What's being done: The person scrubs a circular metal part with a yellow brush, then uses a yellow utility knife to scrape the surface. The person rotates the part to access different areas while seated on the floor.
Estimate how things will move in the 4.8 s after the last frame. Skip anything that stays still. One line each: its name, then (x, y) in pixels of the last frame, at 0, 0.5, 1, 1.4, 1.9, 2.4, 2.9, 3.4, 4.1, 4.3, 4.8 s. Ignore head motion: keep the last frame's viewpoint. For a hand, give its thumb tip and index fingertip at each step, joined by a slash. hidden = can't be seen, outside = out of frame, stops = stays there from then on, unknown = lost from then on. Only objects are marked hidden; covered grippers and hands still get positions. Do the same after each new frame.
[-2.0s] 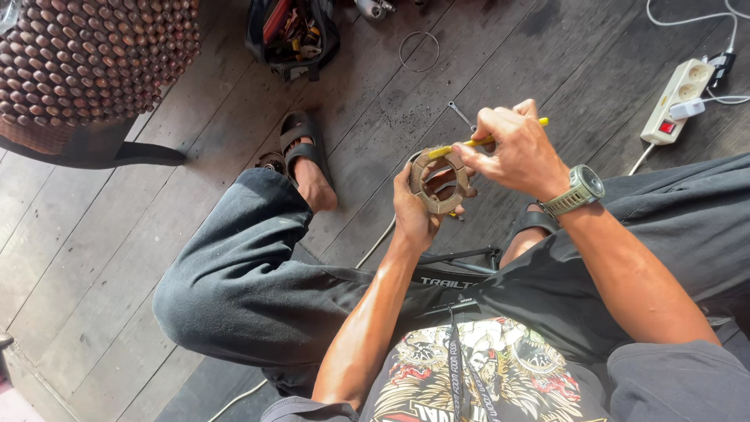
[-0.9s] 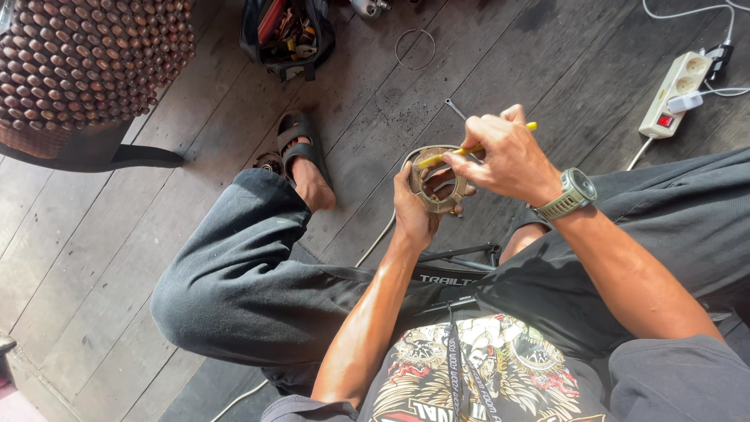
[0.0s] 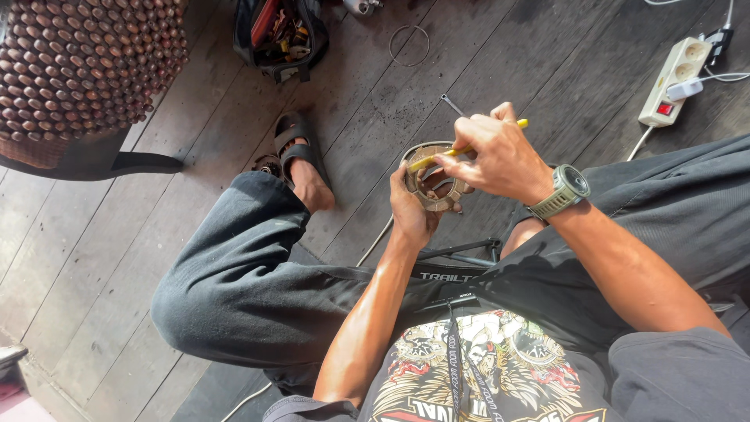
segmented circular metal ring: (434, 178) (435, 178) (445, 181) (450, 184) stops
yellow-handled brush: (468, 145) (471, 142) (489, 139) (503, 143) (517, 142) (517, 143) (501, 152) (504, 144) (496, 147) (511, 140) (499, 148)
left hand: (400, 163)/(443, 156) (401, 160)/(447, 154) (410, 158)/(458, 157) (417, 159)/(466, 159) (418, 159)/(470, 163) (420, 158)/(471, 162) (421, 158)/(470, 163) (418, 157)/(472, 164) stops
right hand: (441, 162)/(460, 148) (444, 156)/(463, 145) (461, 152)/(480, 141) (470, 157)/(493, 144) (483, 155)/(508, 145) (483, 155)/(507, 145) (469, 164)/(492, 154) (472, 155)/(493, 146) (466, 161)/(487, 148) (476, 151)/(500, 142) (467, 162)/(489, 151)

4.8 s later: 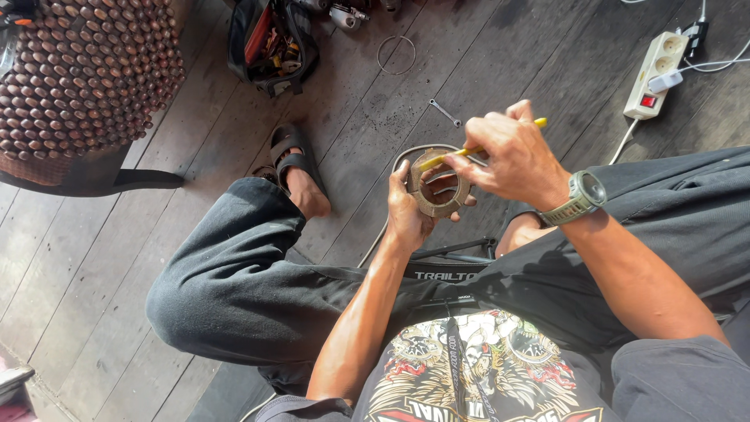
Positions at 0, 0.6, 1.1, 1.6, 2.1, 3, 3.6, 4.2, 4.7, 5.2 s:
yellow-handled brush: (482, 144) (497, 135) (486, 143) (489, 137) (499, 131) (481, 135) (468, 151) (474, 147) (480, 137) (472, 150)
right hand: (452, 160)/(472, 148) (465, 146)/(488, 136) (456, 155)/(476, 144) (456, 150)/(478, 140) (464, 143)/(488, 132) (449, 149)/(469, 140) (437, 166)/(459, 161) (442, 161)/(464, 156) (451, 150)/(471, 144) (440, 164)/(462, 161)

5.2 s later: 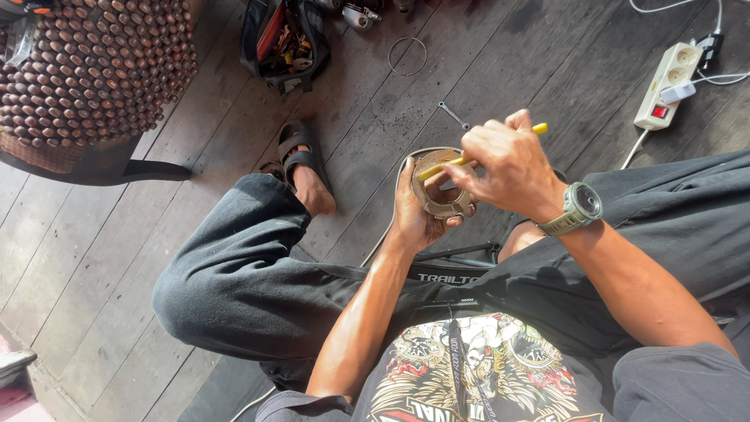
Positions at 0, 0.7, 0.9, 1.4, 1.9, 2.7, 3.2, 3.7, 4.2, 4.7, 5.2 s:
yellow-handled brush: (482, 154) (477, 157) (491, 143) (475, 159) (493, 143) (491, 144) (479, 157) (494, 142) (487, 151) (484, 152) (484, 146)
left hand: (403, 152)/(465, 161) (392, 157)/(466, 163) (389, 158)/(470, 169) (386, 160)/(466, 168) (382, 160)/(471, 169) (383, 160)/(474, 169) (383, 161)/(470, 166) (380, 164)/(470, 168) (381, 162)/(474, 170) (382, 163)/(472, 170) (389, 160)/(480, 173)
right hand: (450, 167)/(471, 164) (446, 170)/(467, 165) (456, 156)/(481, 151) (443, 170)/(465, 167) (456, 153)/(480, 150) (455, 157)/(479, 151) (443, 168)/(468, 165) (457, 153)/(480, 150) (452, 163)/(475, 157) (446, 163)/(472, 161) (460, 164)/(468, 157)

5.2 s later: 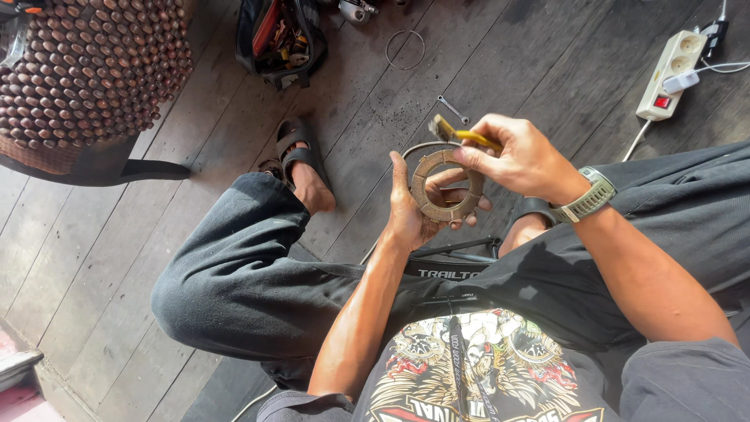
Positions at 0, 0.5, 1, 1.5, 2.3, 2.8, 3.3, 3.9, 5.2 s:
segmented circular metal ring: (446, 185) (446, 175) (430, 170) (430, 172) (431, 176) (426, 174) (430, 174) (430, 174) (436, 179)
left hand: (386, 156)/(479, 168) (401, 157)/(455, 145) (380, 155)/(444, 143) (385, 153)/(443, 150) (389, 156)/(443, 155) (381, 154)/(442, 151) (389, 154)/(444, 153) (388, 152)/(446, 151) (389, 152)/(452, 159)
right hand: (458, 159)/(466, 152) (454, 152)/(456, 150) (461, 141)/(472, 127) (460, 145)/(475, 143) (459, 152)/(473, 151) (463, 146)/(479, 147) (459, 149)/(476, 150) stops

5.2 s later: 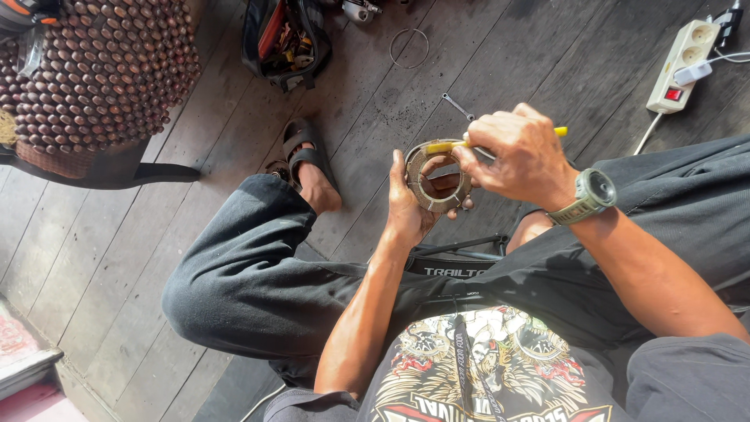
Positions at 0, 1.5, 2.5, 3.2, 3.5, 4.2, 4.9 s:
yellow-handled brush: (496, 141) (480, 165) (492, 140) (485, 162) (486, 161) (486, 156) (488, 153)
left hand: (392, 151)/(456, 157) (406, 153)/(451, 158) (407, 147)/(465, 150) (415, 158)/(463, 167) (415, 155)/(465, 168) (408, 150)/(463, 156) (416, 151)/(462, 167)
right hand: (459, 148)/(477, 150) (446, 173)/(462, 178) (460, 149)/(465, 149) (452, 169)/(461, 178) (452, 165)/(463, 176) (449, 168)/(462, 171) (451, 165)/(472, 174)

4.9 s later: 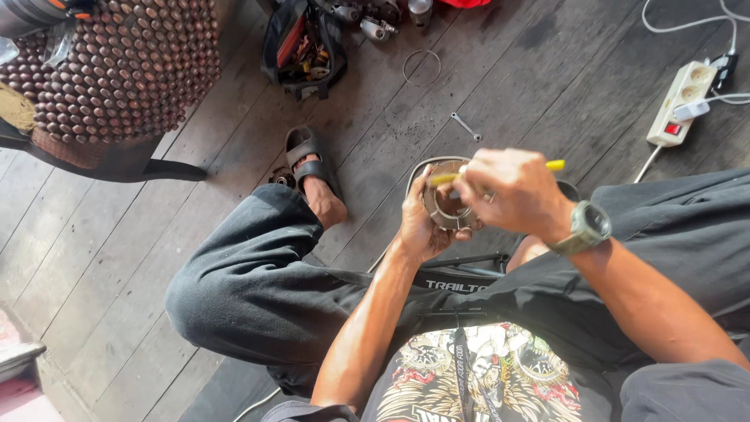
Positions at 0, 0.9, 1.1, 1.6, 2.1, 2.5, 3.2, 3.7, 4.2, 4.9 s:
yellow-handled brush: (496, 172) (500, 178) (505, 171) (503, 170) (500, 176) (489, 191) (496, 180) (487, 190) stops
left hand: (425, 167)/(469, 184) (401, 167)/(475, 181) (394, 165)/(475, 177) (417, 167)/(476, 170) (423, 168)/(471, 191) (422, 174)/(458, 204) (427, 174)/(462, 203) (424, 175)/(457, 202) (424, 171)/(463, 198) (422, 171)/(456, 187)
right hand: (459, 182)/(480, 191) (458, 180)/(476, 190) (466, 171)/(483, 183) (464, 169)/(482, 180) (462, 177)/(477, 189) (451, 197)/(469, 206) (457, 185)/(474, 195) (450, 198)/(465, 207) (450, 191)/(467, 199) (448, 199)/(462, 199)

